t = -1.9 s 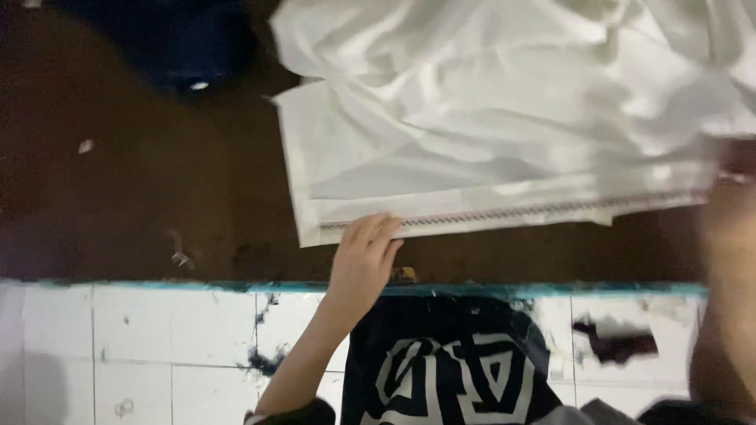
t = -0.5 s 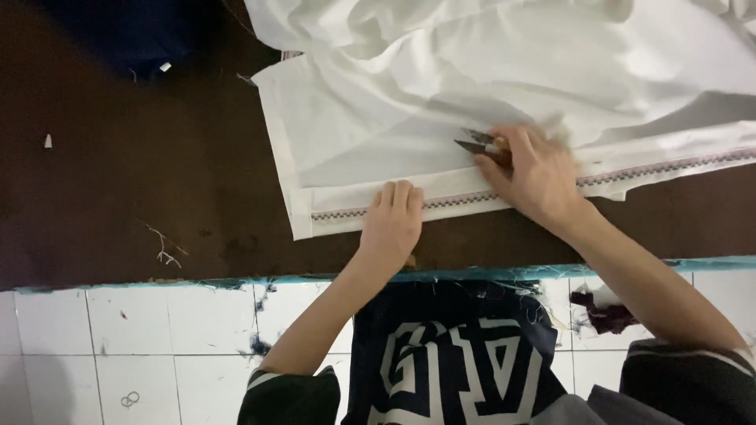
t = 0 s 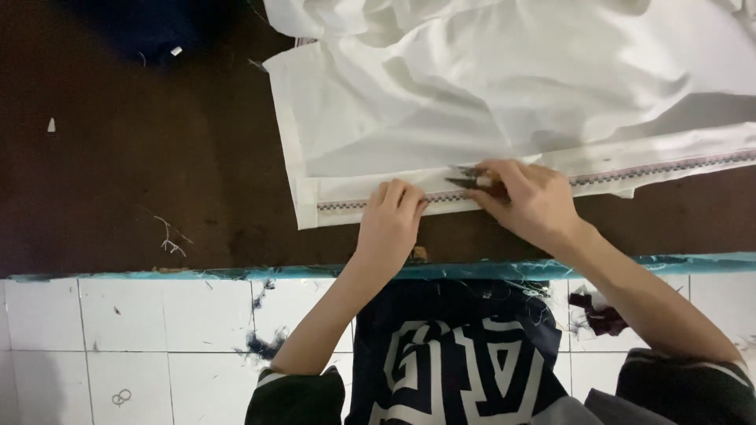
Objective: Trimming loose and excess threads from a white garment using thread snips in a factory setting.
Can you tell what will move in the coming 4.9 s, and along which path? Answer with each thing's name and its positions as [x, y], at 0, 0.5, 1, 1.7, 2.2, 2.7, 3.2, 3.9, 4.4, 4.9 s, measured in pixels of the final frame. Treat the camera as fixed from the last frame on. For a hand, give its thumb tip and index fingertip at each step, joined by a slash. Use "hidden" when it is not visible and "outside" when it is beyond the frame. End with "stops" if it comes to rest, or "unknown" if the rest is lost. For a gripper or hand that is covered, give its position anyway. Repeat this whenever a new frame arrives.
thread snips: [476, 179] [479, 183] [446, 200] [475, 197] [507, 189] [442, 193] [518, 149] [476, 145] stops
left hand: [423, 203]/[419, 208] [412, 201]/[411, 210] [347, 211]/[347, 224] [152, 377]/[141, 375] [422, 189]/[418, 195] [419, 191]/[411, 203] [192, 368]/[184, 356] [460, 201]/[453, 196] [454, 201]/[454, 197] [443, 205]/[443, 204]
right hand: [469, 199]/[478, 174] [474, 200]/[482, 176] [450, 210]/[454, 193] [481, 214]/[476, 183] [508, 209]/[515, 181] [455, 201]/[461, 190] [502, 162]/[525, 133] [485, 155]/[488, 132] [485, 159]/[489, 129] [481, 155]/[489, 127]

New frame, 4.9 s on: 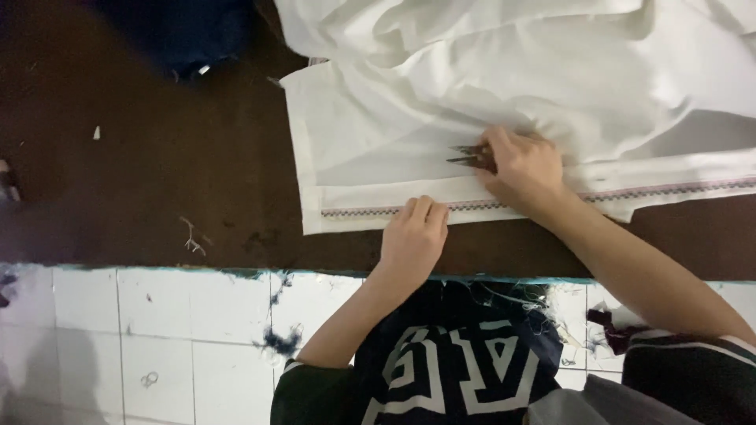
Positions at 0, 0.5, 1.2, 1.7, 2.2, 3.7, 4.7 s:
white garment with stitched trim: [514, 104] [514, 104] [514, 104] [510, 109] [509, 112] [495, 108] [495, 108]
left hand: [440, 219]/[440, 218] [439, 219]/[434, 215] [452, 218]/[438, 214] [437, 228]/[425, 228] [430, 227]/[426, 228] [343, 318]/[344, 324] [436, 221]/[425, 213]

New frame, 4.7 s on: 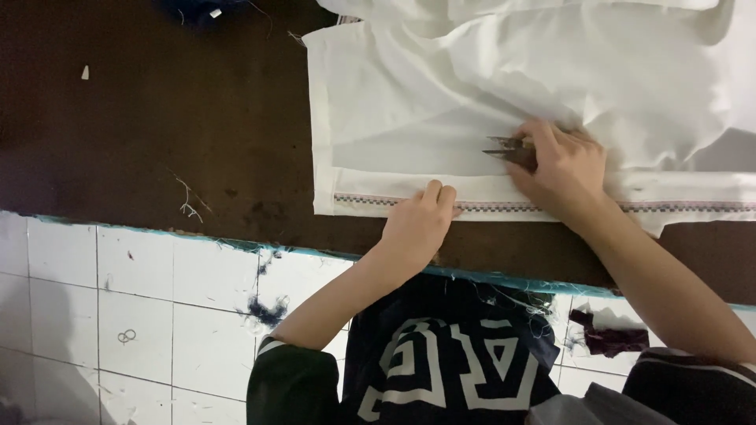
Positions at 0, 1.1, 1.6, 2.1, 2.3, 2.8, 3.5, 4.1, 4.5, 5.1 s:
thread snips: [512, 149] [509, 151] [509, 151] [509, 152] [502, 154] [509, 153] [508, 159] [511, 152] [509, 157] [439, 191]
left hand: [456, 211]/[445, 201] [435, 213]/[426, 208] [435, 214]/[429, 206] [433, 212]/[429, 206] [420, 214]/[418, 202] [417, 217]/[415, 211] [425, 221]/[417, 222] [326, 213]/[325, 218] [432, 226]/[415, 215] [418, 217]/[412, 216]
right hand: [514, 159]/[523, 135] [510, 165]/[522, 135] [512, 168]/[520, 138] [510, 167]/[520, 137] [508, 166]/[514, 142] [516, 165]/[523, 141] [515, 176]/[520, 145] [510, 172]/[522, 143] [511, 170]/[521, 142] [447, 200]/[448, 173]

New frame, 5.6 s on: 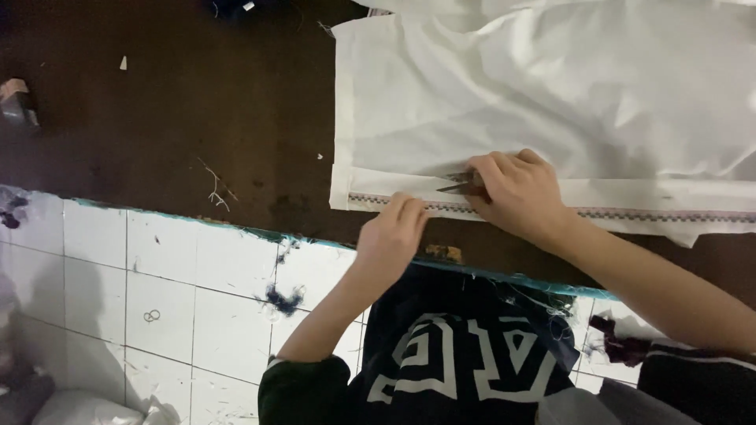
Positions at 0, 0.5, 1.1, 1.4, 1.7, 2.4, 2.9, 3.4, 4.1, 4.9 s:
left hand: [428, 215]/[420, 211] [375, 210]/[367, 206] [431, 213]/[418, 207] [418, 213]/[411, 200] [367, 213]/[359, 214] [354, 209]/[352, 207] [414, 211]/[407, 204] [396, 212]/[388, 211] [409, 208]/[399, 204] [378, 213]/[379, 207]

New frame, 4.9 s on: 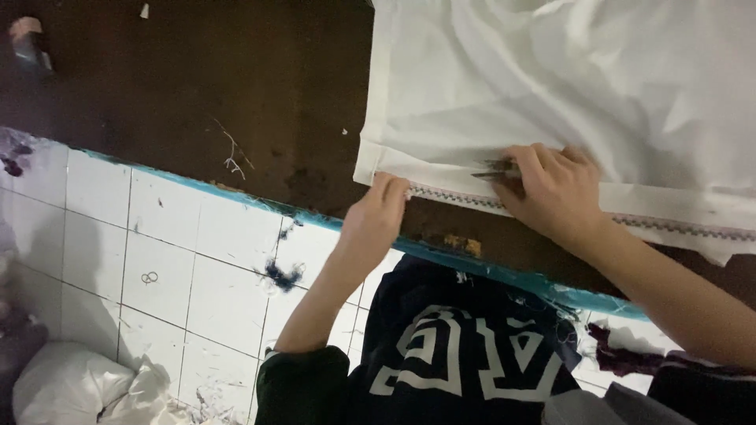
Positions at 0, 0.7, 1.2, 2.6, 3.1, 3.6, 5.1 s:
left hand: [401, 196]/[403, 191] [410, 192]/[411, 188] [283, 215]/[285, 220] [366, 182]/[362, 178] [371, 198]/[371, 176] [388, 183]/[387, 186] [311, 241]/[298, 197]

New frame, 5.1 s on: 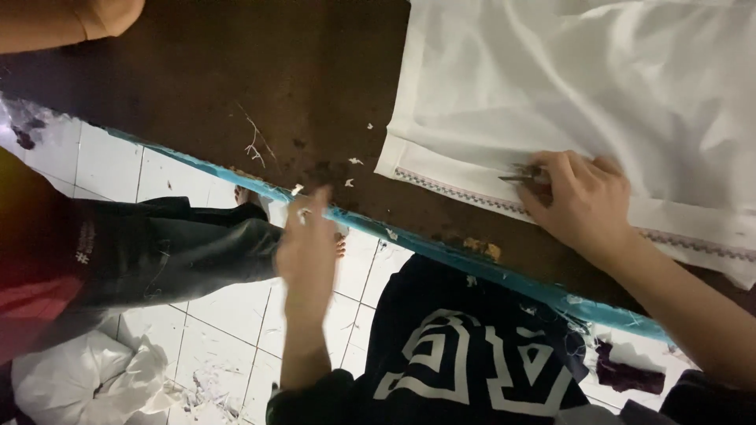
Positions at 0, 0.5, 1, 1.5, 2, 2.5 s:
white garment with stitched trim: [588, 104] [588, 104] [588, 104] [588, 104] [588, 104] [704, 91]
thread snips: [527, 175] [529, 176] [529, 175] [530, 171] [527, 177] [543, 259]
left hand: [331, 237]/[322, 193] [399, 174]/[400, 176] [304, 205]/[307, 197] [379, 260]/[375, 247] [348, 232]/[326, 229] [411, 108]/[422, 80]
right hand: [517, 182]/[536, 163] [524, 189]/[538, 163] [524, 190]/[539, 163] [520, 180]/[539, 154] [522, 190]/[536, 163] [562, 274]/[559, 233]

